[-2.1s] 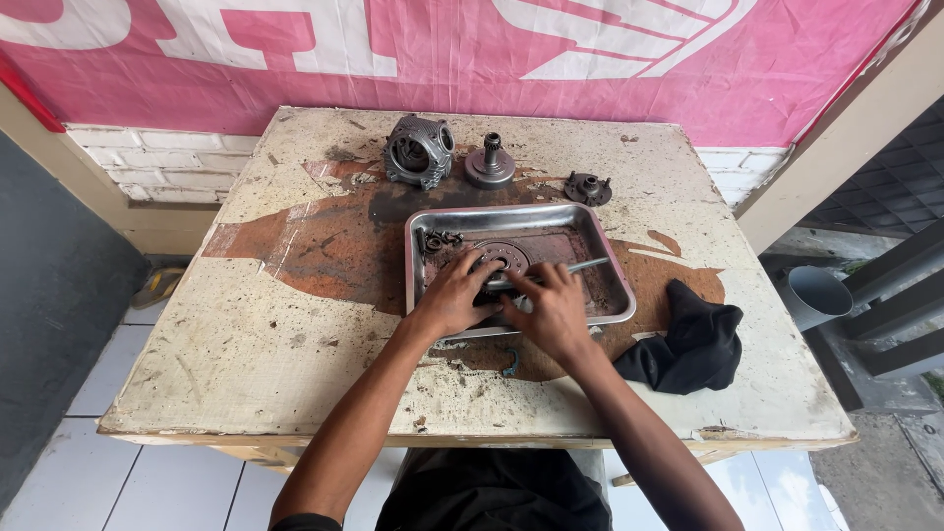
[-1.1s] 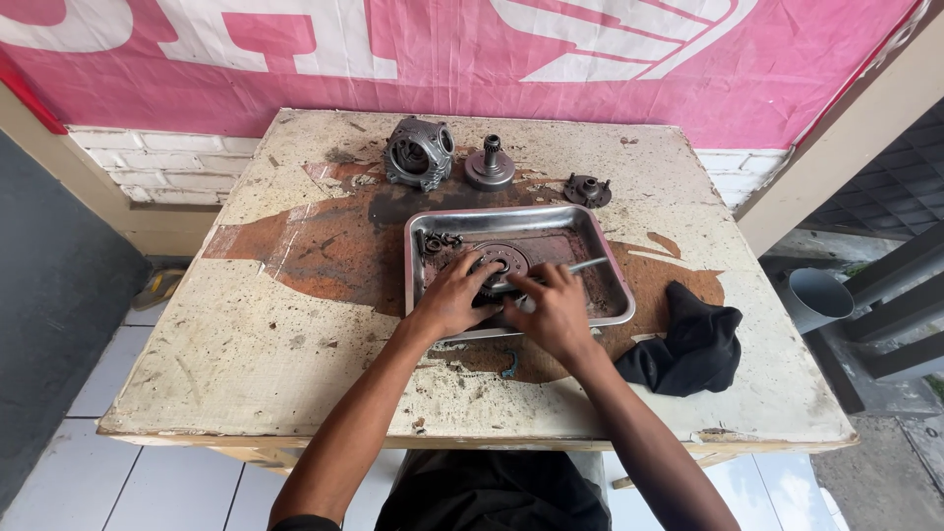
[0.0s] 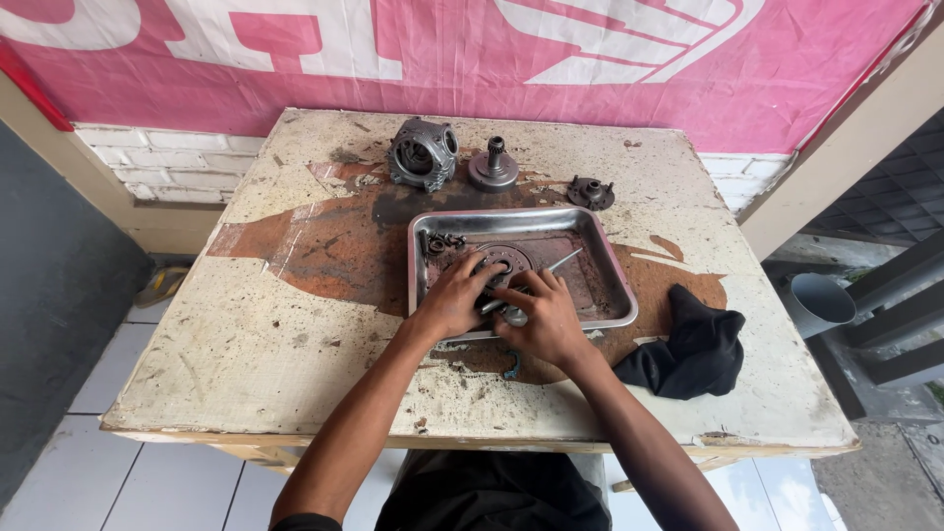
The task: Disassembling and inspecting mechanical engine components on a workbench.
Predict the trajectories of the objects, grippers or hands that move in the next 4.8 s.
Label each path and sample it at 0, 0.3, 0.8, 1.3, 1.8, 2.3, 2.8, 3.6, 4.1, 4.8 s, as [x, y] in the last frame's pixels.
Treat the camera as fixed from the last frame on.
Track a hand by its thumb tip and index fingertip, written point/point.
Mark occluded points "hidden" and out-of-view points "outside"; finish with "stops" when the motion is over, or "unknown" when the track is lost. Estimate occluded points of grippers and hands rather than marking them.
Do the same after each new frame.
right hand: [495, 317]/[493, 295] [511, 306]/[513, 284] [504, 310]/[506, 287] [494, 315]/[496, 293] [498, 311]/[501, 291] [495, 313]/[499, 291] [491, 313]/[496, 293] [505, 307]/[506, 285] stops

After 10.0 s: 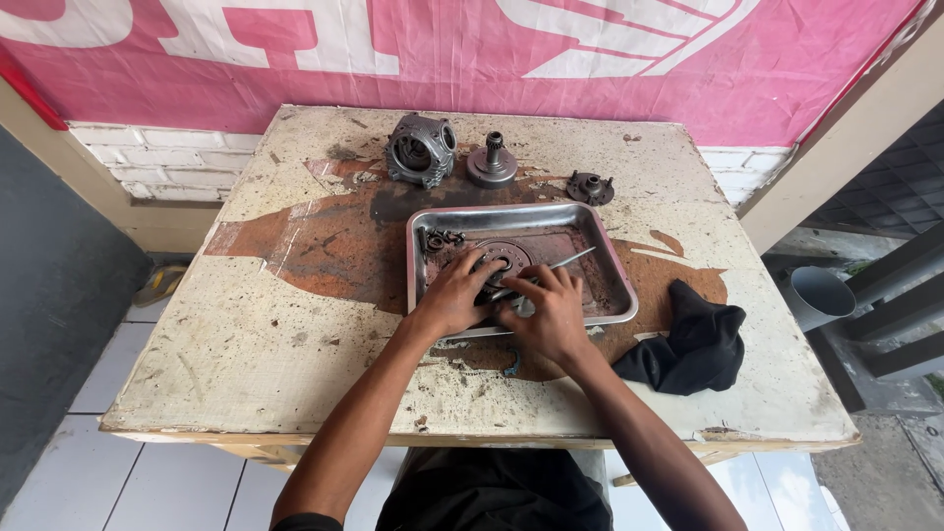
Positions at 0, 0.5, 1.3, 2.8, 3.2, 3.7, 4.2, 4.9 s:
right hand: [502, 306]/[503, 284] [498, 307]/[497, 282] [513, 295]/[524, 270] [509, 286]/[520, 268] [500, 297]/[509, 276] [510, 289]/[519, 269] [505, 293]/[513, 272] [507, 295]/[514, 276]

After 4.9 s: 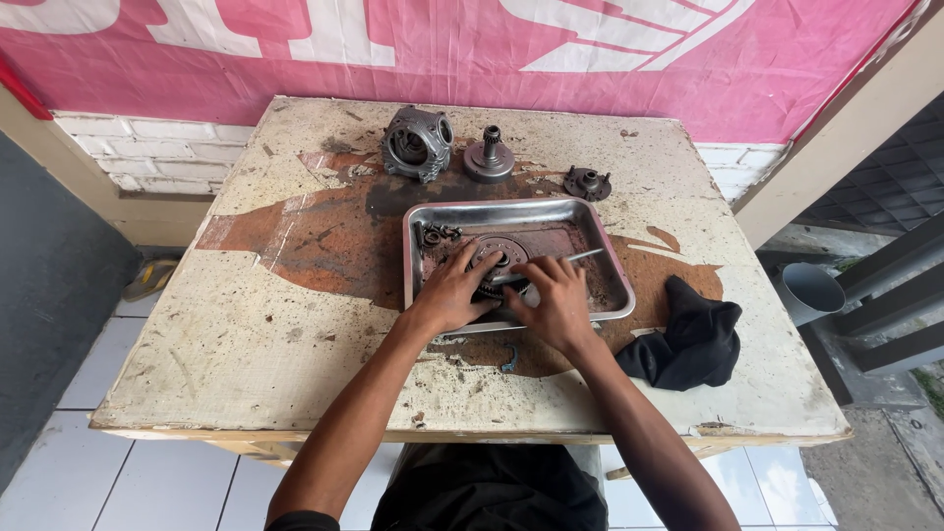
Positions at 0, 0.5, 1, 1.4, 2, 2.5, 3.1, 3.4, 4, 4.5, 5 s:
long thin metal file: [547, 265] [546, 267] [543, 266] [555, 261] [551, 264] [556, 265] [541, 271] [559, 264] [571, 260] [561, 263] [564, 263]
right hand: [506, 291]/[513, 272] [505, 296]/[511, 275] [504, 297]/[508, 276] [512, 286]/[520, 266] [510, 289]/[519, 268] [515, 290]/[522, 270] [499, 300]/[508, 276] [518, 288]/[530, 267] [529, 283]/[542, 262] [519, 285]/[532, 265] [524, 286]/[533, 265]

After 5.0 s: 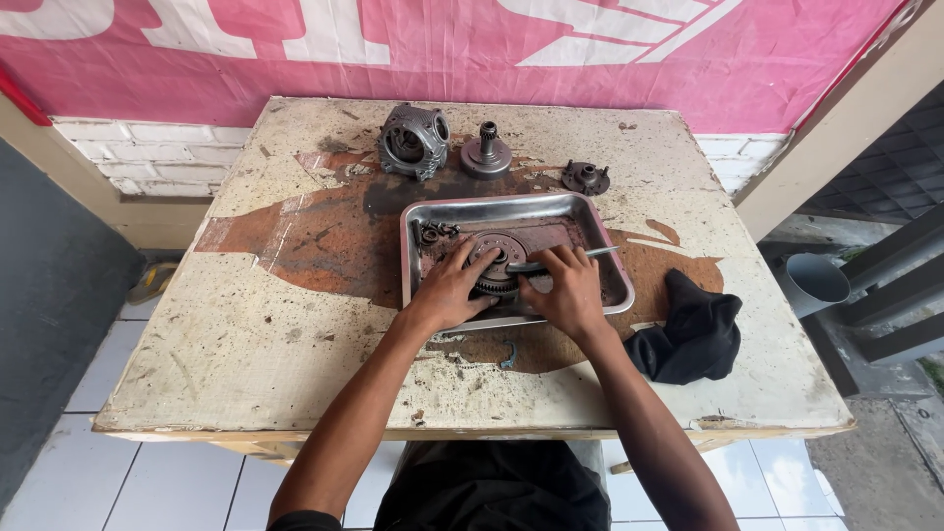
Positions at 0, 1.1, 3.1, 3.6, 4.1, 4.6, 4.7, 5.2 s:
long thin metal file: [561, 260] [543, 266] [547, 263] [547, 265] [559, 256] [543, 267] [540, 259] [534, 258]
right hand: [521, 283]/[530, 262] [498, 292]/[501, 271] [504, 287]/[509, 267] [503, 288]/[507, 267] [515, 281]/[518, 254] [501, 301]/[502, 280] [504, 293]/[507, 272] [501, 294]/[504, 272]

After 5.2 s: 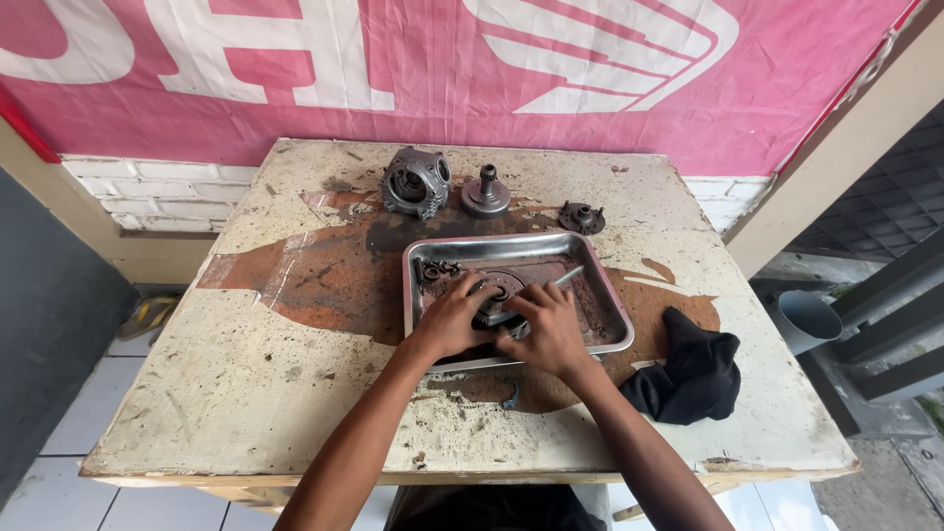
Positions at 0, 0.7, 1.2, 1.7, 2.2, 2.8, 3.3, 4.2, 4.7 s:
long thin metal file: [535, 295] [565, 288] [548, 290] [543, 297] [535, 294] [525, 301] [531, 299] [552, 295] [566, 295]
right hand: [503, 330]/[506, 309] [523, 315]/[529, 297] [510, 323]/[513, 303] [507, 327]/[511, 306] [501, 334]/[503, 312] [494, 341]/[500, 315] [498, 335]/[501, 314] [514, 326]/[519, 305] [523, 317]/[529, 296]

